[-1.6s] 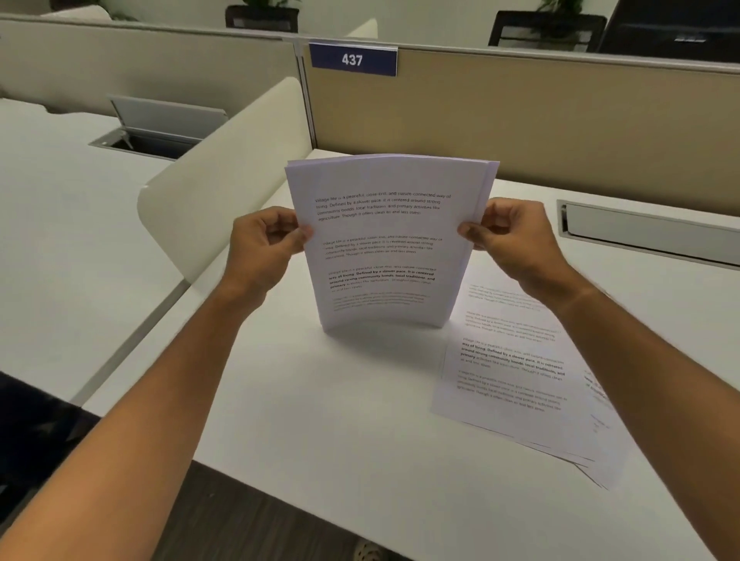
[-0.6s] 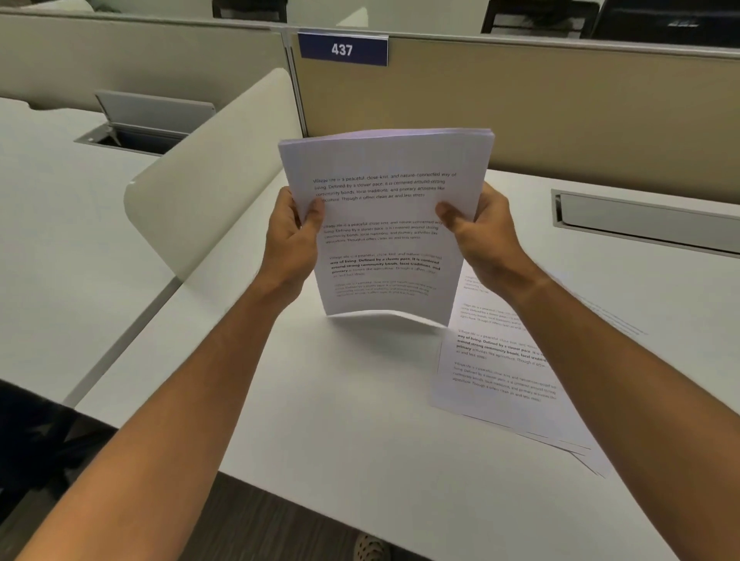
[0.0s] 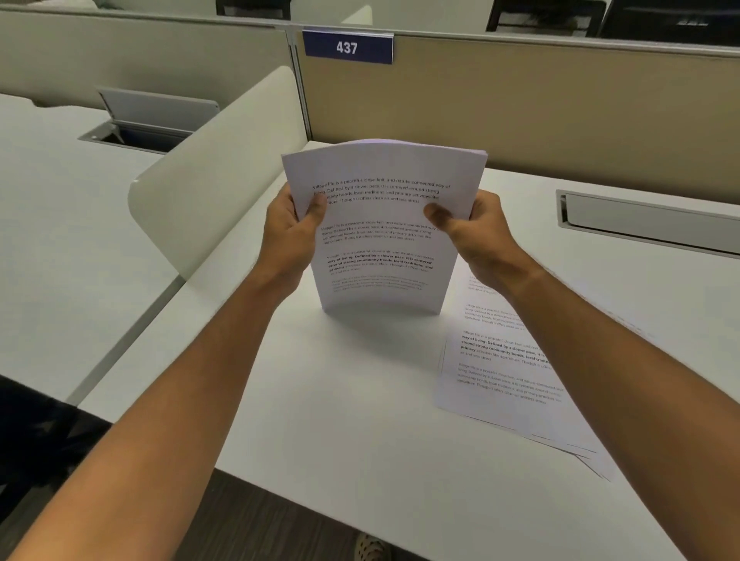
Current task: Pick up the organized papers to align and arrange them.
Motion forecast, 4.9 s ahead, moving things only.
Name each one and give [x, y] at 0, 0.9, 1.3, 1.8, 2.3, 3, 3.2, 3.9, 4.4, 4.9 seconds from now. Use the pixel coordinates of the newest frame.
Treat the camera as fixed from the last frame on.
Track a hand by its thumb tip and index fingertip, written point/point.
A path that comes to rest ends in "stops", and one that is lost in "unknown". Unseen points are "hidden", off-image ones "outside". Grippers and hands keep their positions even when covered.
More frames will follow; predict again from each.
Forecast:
stack of printed papers: [383, 229] [388, 239] [446, 310] [520, 344] [514, 345] [516, 344] [514, 347] [520, 345] [529, 322] [577, 363]
left hand: [321, 190]/[324, 178] [318, 233]/[320, 233] [384, 281]/[379, 279] [455, 307]/[448, 305] [454, 310]/[451, 311] [460, 308]/[456, 301] [462, 313]/[453, 304] [470, 311]/[466, 306] [485, 290]/[484, 280] [539, 316]/[525, 310]
right hand: [427, 203]/[425, 190] [458, 232]/[455, 233] [513, 312]/[511, 311] [587, 354]/[588, 350] [569, 342]/[579, 349] [574, 342]/[583, 342] [574, 343]/[581, 345] [579, 346]/[585, 343] [600, 333]/[601, 333] [652, 391]/[673, 396]

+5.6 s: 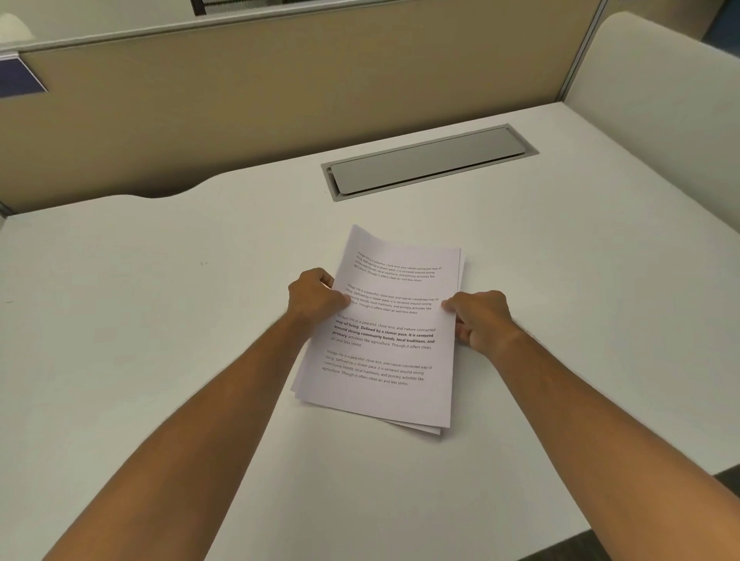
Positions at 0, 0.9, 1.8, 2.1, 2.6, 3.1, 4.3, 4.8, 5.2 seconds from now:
stack of printed papers: [391, 325] [352, 204] [345, 246] [344, 246] [342, 250] [340, 247] [321, 234] [331, 284] [331, 291]
left hand: [346, 301]/[332, 291] [272, 221]/[274, 213] [276, 218]/[278, 203] [268, 201]/[273, 192] [200, 144]/[229, 206] [223, 158]/[230, 195] [201, 215]/[196, 220] [229, 304]/[225, 289] [234, 316]/[230, 297]
right hand: [443, 310]/[447, 307] [407, 207]/[408, 187] [381, 226]/[380, 209] [387, 199]/[385, 194] [424, 120]/[430, 180] [414, 184]/[412, 198] [439, 250]/[430, 239] [430, 260]/[426, 250] [428, 267]/[421, 252]

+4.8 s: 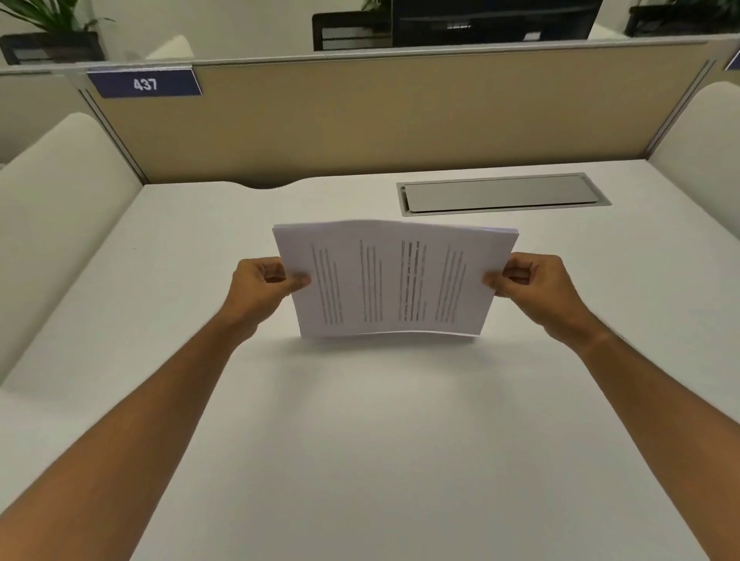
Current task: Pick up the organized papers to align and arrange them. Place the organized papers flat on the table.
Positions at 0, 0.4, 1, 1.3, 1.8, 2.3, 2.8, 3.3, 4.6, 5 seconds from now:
stack of printed papers: [393, 279] [392, 285] [394, 297] [398, 274] [388, 262] [351, 275] [345, 241] [359, 245] [358, 233] [354, 223]
left hand: [307, 278]/[307, 265] [308, 289]/[309, 273] [313, 278]/[311, 274] [262, 243]/[307, 255] [330, 270]/[327, 265] [294, 257]/[293, 250] [290, 248]/[288, 228] [304, 238]/[309, 224] [299, 235]/[296, 235] [306, 224]/[301, 222]
right hand: [485, 276]/[482, 266] [481, 282]/[478, 267] [486, 292]/[478, 285] [481, 305]/[476, 296] [452, 315]/[449, 299] [425, 263]/[418, 268] [403, 236]/[402, 221] [401, 236]/[399, 221] [415, 229]/[413, 226] [397, 217]/[399, 217]

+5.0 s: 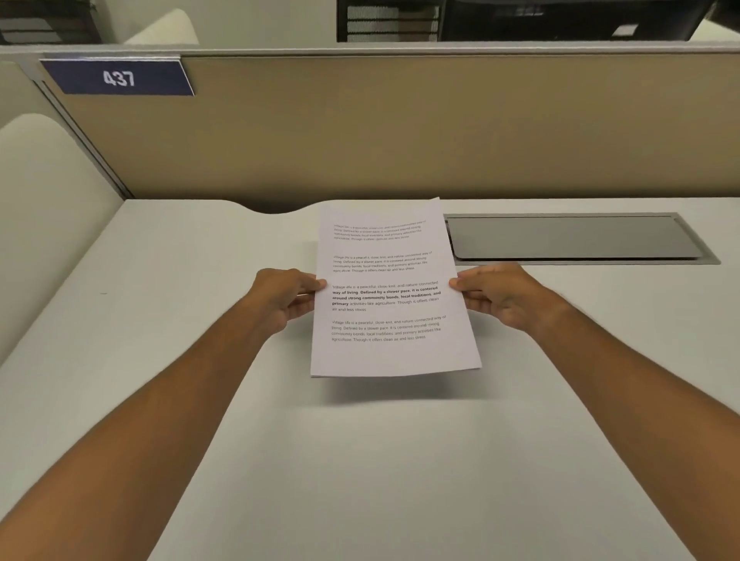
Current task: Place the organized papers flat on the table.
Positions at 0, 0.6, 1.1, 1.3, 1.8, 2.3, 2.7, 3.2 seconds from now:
stack of printed papers: [390, 287] [387, 260] stops
left hand: [325, 285]/[318, 280] [338, 255]/[329, 253] [337, 247]/[324, 249] [337, 248]/[323, 250] [338, 247]/[321, 251] [338, 249]/[322, 253] [338, 253]/[324, 259] [342, 331]/[327, 299]
right hand: [449, 283]/[449, 280] [435, 260]/[442, 256] [433, 257]/[444, 254] [431, 256]/[444, 254] [429, 254]/[446, 250] [430, 255]/[449, 251] [430, 252]/[448, 254] [437, 326]/[441, 300]

